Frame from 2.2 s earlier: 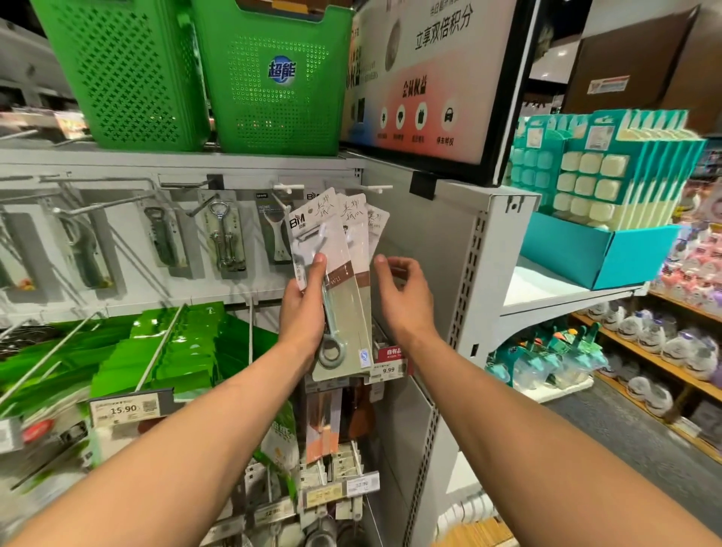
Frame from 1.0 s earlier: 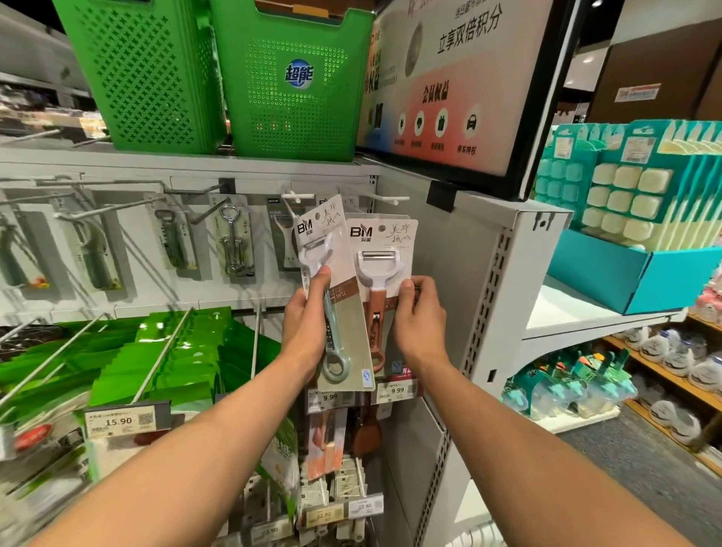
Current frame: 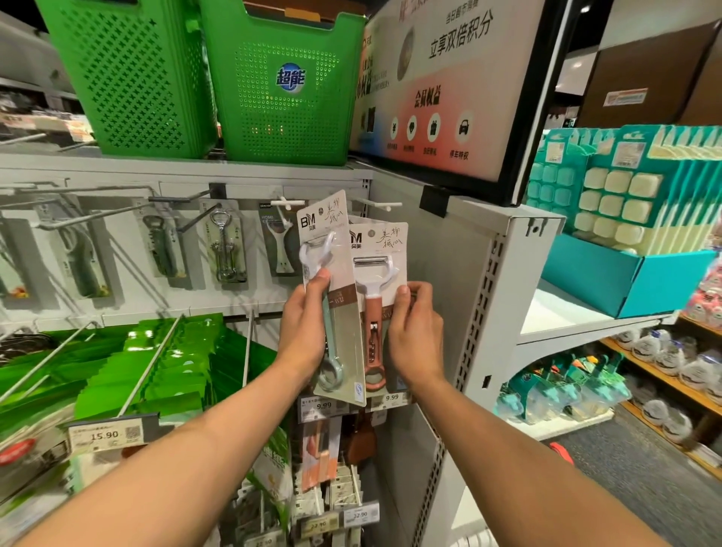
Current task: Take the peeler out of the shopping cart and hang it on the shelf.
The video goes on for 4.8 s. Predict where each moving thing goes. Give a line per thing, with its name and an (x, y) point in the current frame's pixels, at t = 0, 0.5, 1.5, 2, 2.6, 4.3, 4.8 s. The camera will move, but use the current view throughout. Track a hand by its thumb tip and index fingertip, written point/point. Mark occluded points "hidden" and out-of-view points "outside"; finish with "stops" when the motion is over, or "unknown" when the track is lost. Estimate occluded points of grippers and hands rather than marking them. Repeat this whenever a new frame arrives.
bunch of carded peelers, grey-green handle in front: (352, 305) (352, 306) (344, 301) (349, 310) (377, 315) (348, 269) (334, 251)
left hand: (324, 275)/(334, 284) (321, 268)/(336, 286) (329, 266)/(331, 284) (354, 293)/(342, 285) (362, 294)/(370, 290) (341, 260)/(321, 255) (329, 242)/(314, 245)
right hand: (405, 287)/(401, 295) (398, 281)/(400, 289) (391, 265)/(395, 278) (384, 279)/(381, 294) (409, 283)/(408, 298) (366, 257)/(366, 248) (344, 239)/(341, 240)

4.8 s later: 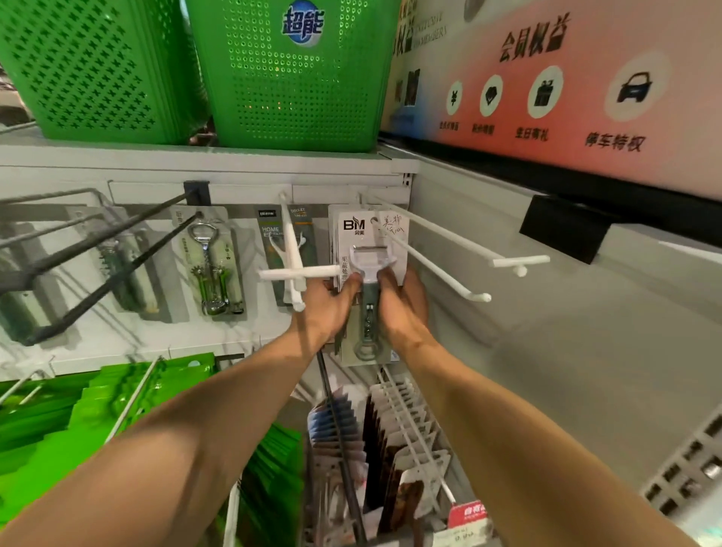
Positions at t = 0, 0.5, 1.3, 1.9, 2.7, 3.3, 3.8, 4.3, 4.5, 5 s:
bunch of carded peelers, grey-green handle in front: (368, 289) (360, 278) (380, 312) stops
left hand: (359, 269)/(337, 269) (349, 268)/(327, 265) outside outside outside outside outside outside outside outside
right hand: (382, 267)/(376, 266) (393, 286)/(399, 274) outside outside outside outside outside outside outside outside

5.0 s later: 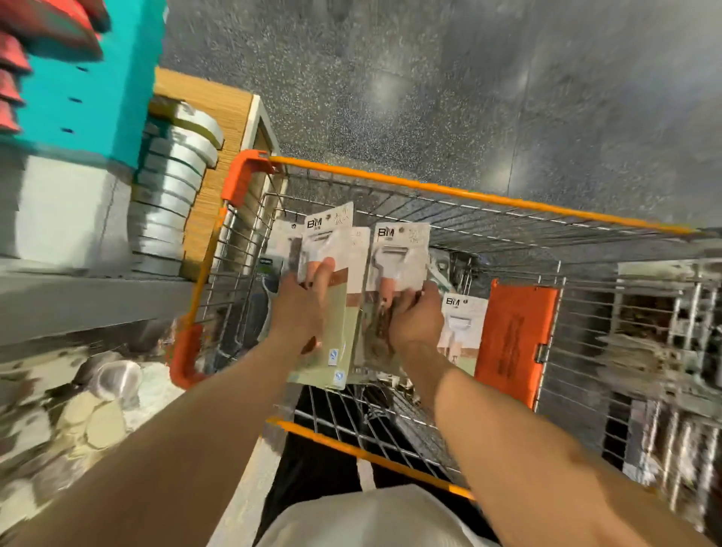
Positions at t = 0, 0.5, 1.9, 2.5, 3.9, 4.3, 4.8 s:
bunch of carded peelers, coral handle in front: (347, 295) (303, 331) hidden hidden hidden hidden hidden
left hand: (326, 259)/(312, 281) (195, 290)/(195, 280) unknown
right hand: (417, 291)/(414, 293) (393, 289)/(386, 275) unknown

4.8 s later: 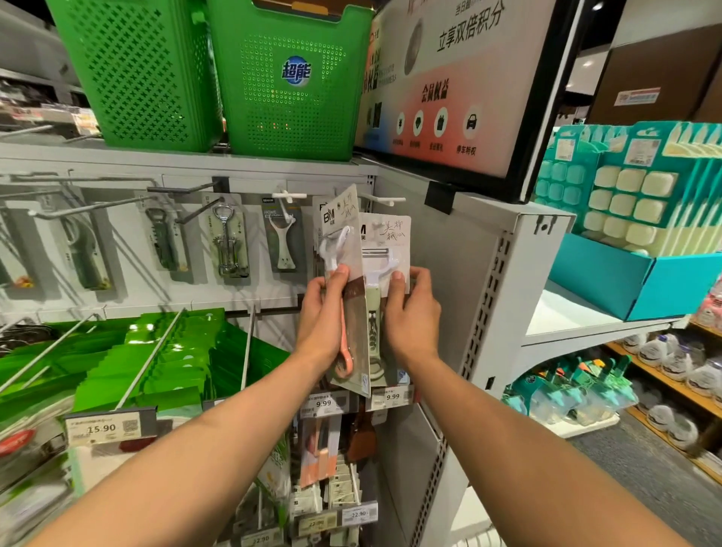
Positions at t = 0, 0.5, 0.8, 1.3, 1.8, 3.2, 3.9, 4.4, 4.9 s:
bunch of carded peelers, coral handle in front: (360, 298) (344, 293) (346, 305) (373, 308) (378, 306) (356, 272) (342, 254) (336, 252) (336, 252)
left hand: (343, 266)/(347, 282) (338, 270)/(326, 281) (363, 293)/(336, 286) (355, 285)/(363, 292) (363, 285)/(372, 284) (342, 269)/(324, 255) (329, 251)/(324, 243) (360, 287)/(351, 279) (452, 416)/(456, 416)
right hand: (399, 272)/(399, 275) (391, 268)/(394, 267) (391, 281)/(380, 300) (404, 296)/(397, 314) (407, 292)/(399, 307) (376, 265)/(368, 263) (356, 248)/(357, 253) (394, 283)/(385, 297) (493, 434)/(477, 451)

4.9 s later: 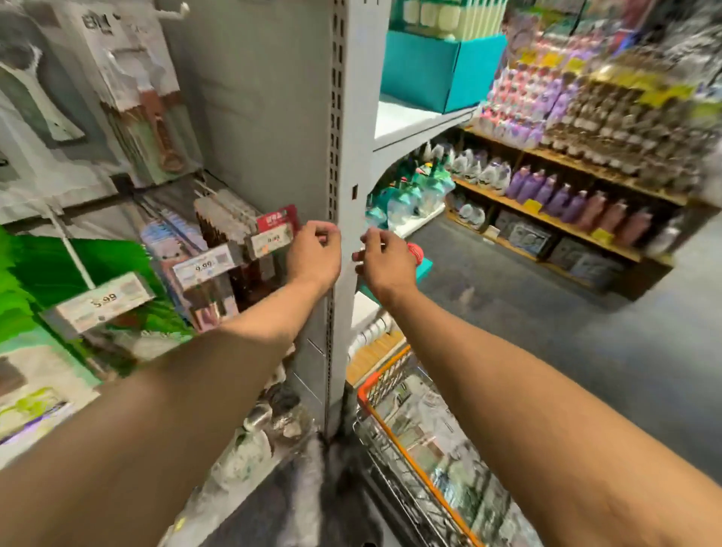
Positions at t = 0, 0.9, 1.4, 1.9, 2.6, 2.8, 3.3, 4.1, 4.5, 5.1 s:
carded pale pink peeler: hidden (439, 429) (434, 441) (441, 435) (444, 434) (445, 431) (455, 455) (445, 460) (446, 462) (448, 436)
carded metal corkscrew: hidden hidden hidden hidden (416, 401) (420, 409) (436, 444) (435, 442) (435, 444) (434, 427)
left hand: (334, 232)/(337, 232) (426, 396)/(418, 404) (406, 420)/(401, 416) (403, 413)/(398, 414) (408, 391)/(406, 399) (416, 396)/(417, 403) (438, 424)/(432, 431) (454, 429)/(432, 432) (453, 430)/(434, 436) (452, 398)/(427, 414)
right hand: (369, 229)/(360, 250) (461, 431)/(458, 442) (447, 449)/(454, 458) (456, 443)/(454, 445) (462, 437)/(460, 438) (460, 431)/(461, 430) (474, 454)/(470, 454) (475, 484)/(485, 489) (464, 479)/(470, 497) (472, 467)/(488, 475)

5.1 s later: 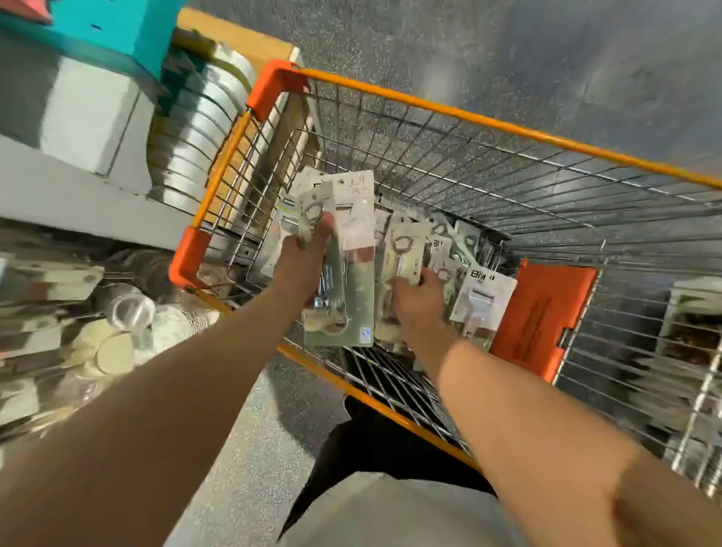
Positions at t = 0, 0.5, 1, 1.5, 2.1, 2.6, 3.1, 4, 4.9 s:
carded pale pink peeler: (347, 259) (132, 305) hidden hidden hidden hidden hidden hidden hidden
carded metal corkscrew: (402, 276) (294, 278) hidden hidden hidden hidden hidden hidden hidden
carded metal corkscrew: (322, 259) (109, 362) hidden hidden hidden hidden hidden hidden hidden
left hand: (329, 209)/(313, 236) outside/(119, 248) unknown
right hand: (392, 279)/(419, 272) (307, 265)/(314, 251) unknown

